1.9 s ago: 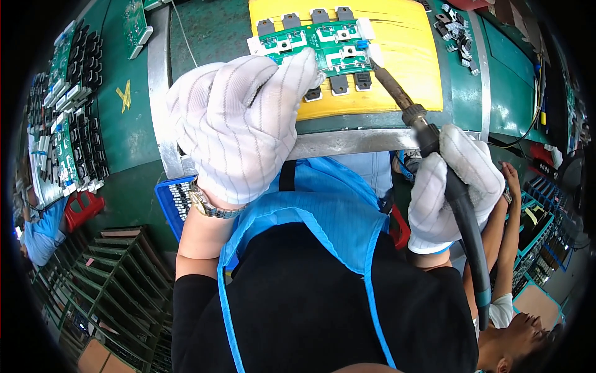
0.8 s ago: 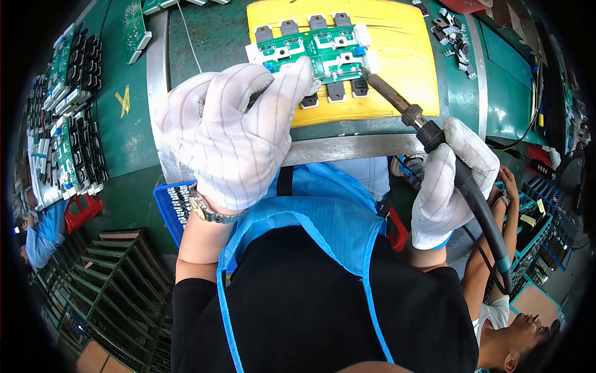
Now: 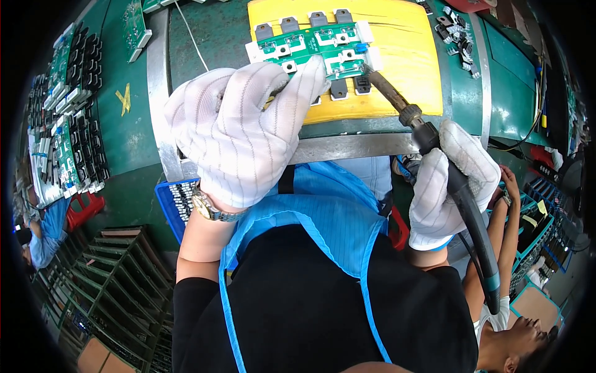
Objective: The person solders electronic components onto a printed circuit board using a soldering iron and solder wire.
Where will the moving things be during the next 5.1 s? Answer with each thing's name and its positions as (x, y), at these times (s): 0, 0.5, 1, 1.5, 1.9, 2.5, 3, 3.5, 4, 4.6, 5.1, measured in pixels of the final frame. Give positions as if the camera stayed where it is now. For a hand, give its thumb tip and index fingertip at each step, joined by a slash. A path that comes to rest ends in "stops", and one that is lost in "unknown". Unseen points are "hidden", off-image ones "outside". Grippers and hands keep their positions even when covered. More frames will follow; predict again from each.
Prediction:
soldering iron: (433, 149) (437, 147) (444, 140) (444, 139) (464, 146) (442, 134) (441, 134) (450, 140) (438, 135) (431, 134) (433, 133)
solder wire: (198, 51) (191, 54) (198, 53) (160, 68) (176, 76) (198, 54) (266, 59) (183, 63) (195, 55) (183, 58) (196, 45)
left hand: (281, 102)/(310, 71) (278, 109)/(310, 65) (278, 103)/(312, 69) (250, 102)/(246, 75) (247, 101)/(255, 72) (272, 99)/(295, 66) (312, 130)/(342, 108) (283, 108)/(304, 77) (276, 100)/(299, 64) (269, 90)/(288, 67) (281, 84)/(302, 64)
right hand: (419, 158)/(435, 132) (427, 156)/(443, 131) (429, 139)/(452, 122) (434, 137)/(453, 118) (473, 145)/(478, 123) (444, 132)/(449, 107) (442, 132)/(448, 105) (448, 139)/(457, 113) (425, 129)/(435, 114) (425, 134)/(436, 114) (422, 129)/(433, 111)

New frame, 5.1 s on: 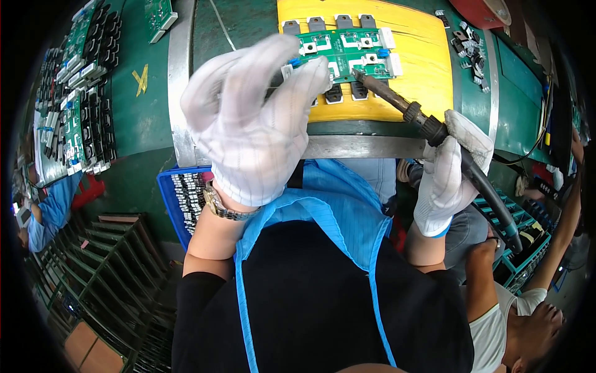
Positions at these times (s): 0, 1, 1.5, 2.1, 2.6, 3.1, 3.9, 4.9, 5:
soldering iron: (442, 140) (430, 137) (440, 141) (425, 138) (428, 142) (418, 139) (408, 140) (401, 138) (401, 137)
solder wire: (226, 33) (219, 51) (221, 53) (223, 55) (209, 54) (227, 52) (205, 68) (218, 75) (224, 74)
left hand: (304, 80)/(329, 63) (283, 96)/(295, 75) (303, 132)/(328, 119) (285, 100)/(300, 81) (263, 92)/(281, 71) (273, 104)/(296, 73) (266, 108)/(291, 83) (278, 117)/(292, 92) (285, 118)/(292, 87)
right hand: (433, 136)/(443, 120) (427, 133)/(438, 116) (445, 138)/(452, 117) (424, 136)/(435, 116) (428, 143)/(438, 124) (413, 140)/(426, 120) (406, 140)/(419, 120) (398, 141)/(412, 119) (399, 141)/(413, 119)

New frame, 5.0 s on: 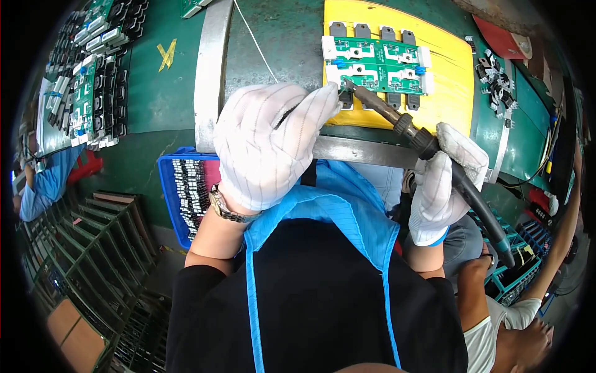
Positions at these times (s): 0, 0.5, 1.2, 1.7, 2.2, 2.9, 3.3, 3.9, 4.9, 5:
soldering iron: (433, 152) (434, 155) (426, 155) (443, 156) (517, 175) (542, 122) (554, 114) (547, 119) stops
solder wire: (264, 61) (253, 75) (273, 67) (232, 49) outside outside (200, 0) (208, 17) stops
left hand: (316, 116)/(333, 87) (306, 138)/(339, 118) (324, 135)/(337, 120) (311, 136)/(321, 131) (215, 62)/(221, 20) (234, 52)/(239, 17) (235, 57)/(239, 24) (346, 110)/(341, 24) (341, 110)/(335, 17) (342, 110)/(330, 15)
right hand: (422, 154)/(437, 135) (424, 159)/(440, 138) (412, 158)/(420, 133) (431, 158)/(437, 137) (531, 176)/(534, 162) (543, 125)/(555, 120) (558, 128)/(552, 105) (467, 113)/(467, 82) (372, 123)/(365, 97) (378, 125)/(370, 97)

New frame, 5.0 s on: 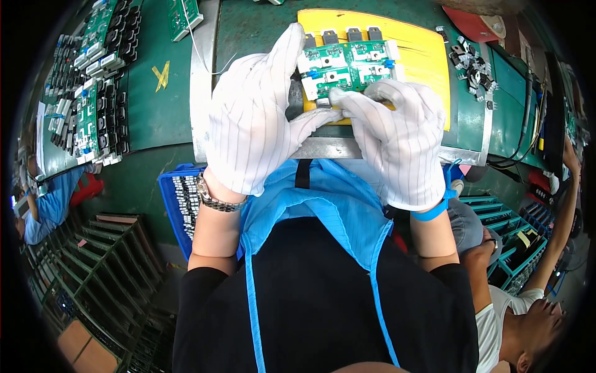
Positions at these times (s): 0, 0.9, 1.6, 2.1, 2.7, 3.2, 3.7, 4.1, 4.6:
green circuit board with eight transistors: (349, 67) (342, 40) (361, 47) (354, 48) (341, 43) (86, 110) (81, 121) stops
green circuit board: (184, 17) (184, 17) (184, 17) (184, 17) (184, 17) (184, 17) (184, 17) outside (266, 34)
left hand: (322, 113)/(299, 28) (297, 57)/(282, 25) (331, 103)/(290, 29) (321, 96)/(289, 43) (299, 102)/(264, 43) (82, 134)/(69, 144) (228, 18)/(200, 3) (175, 7)/(156, 17) (201, 68)/(207, 49)
right hand: (358, 123)/(346, 98) (422, 103)/(424, 85) (400, 86)/(392, 62) (368, 90)/(379, 59) (357, 89)/(356, 57) (436, 85)/(428, 59) (427, 110)/(424, 84) (434, 122)/(432, 97) (397, 110)/(462, 73)

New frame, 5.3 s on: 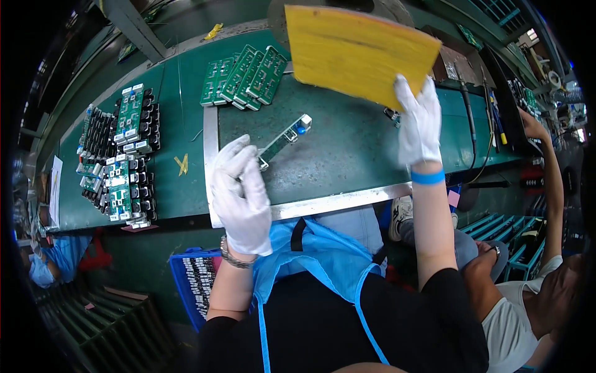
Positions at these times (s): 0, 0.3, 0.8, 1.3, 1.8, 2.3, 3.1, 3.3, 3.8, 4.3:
green circuit board: (281, 143) (314, 150) (326, 156) stops
yellow pad: (359, 54) (338, 56) (334, 59) (325, 58) (317, 59) (332, 97) stops
left hand: (255, 162)/(250, 150) (310, 173)/(306, 158) (342, 192)/(332, 168) (343, 190)/(331, 156) (334, 196)/(328, 155) (313, 159)/(308, 126) (307, 138)/(304, 124) (306, 143)/(311, 127) (301, 141)/(310, 128) (298, 140)/(310, 128)
right hand: (400, 76)/(402, 66) (367, 74)/(386, 70) (377, 76)/(387, 78) (368, 77)/(376, 79) (359, 103)/(369, 84) (382, 105)/(386, 99) (407, 125)/(408, 117) (369, 141)/(373, 133) (368, 137)/(380, 127) (383, 129)/(389, 115)

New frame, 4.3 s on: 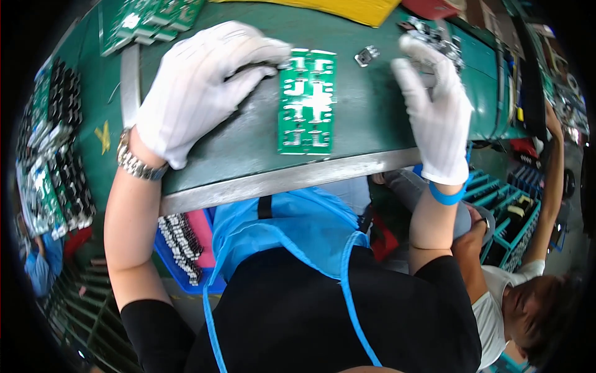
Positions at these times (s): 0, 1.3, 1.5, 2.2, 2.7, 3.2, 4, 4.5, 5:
black transistor with metal tab: (275, 65) (276, 66) (274, 65) (273, 70) (271, 62) hidden hidden (253, 66) (267, 59)
black transistor with metal tab: (367, 56) (371, 80) (372, 84) (340, 68) (335, 57) stops
black transistor with metal tab: hidden hidden hidden hidden hidden hidden (413, 81) (387, 70) (399, 100)
left hand: (260, 72)/(280, 53) (266, 72)/(282, 54) (264, 74)/(280, 56) (260, 76)/(278, 61) (256, 67)/(274, 48) (345, 67)/(358, 39) (278, 45)/(258, 38) (243, 67)/(258, 51) (244, 98)/(259, 73)
right hand: (398, 66)/(410, 48) (386, 82)/(375, 58) (390, 95)/(388, 69) (358, 80)/(351, 61) (349, 68)/(342, 53) (438, 75)/(446, 58) (429, 85)/(434, 70) (402, 101)/(394, 86) (400, 111)/(404, 85)

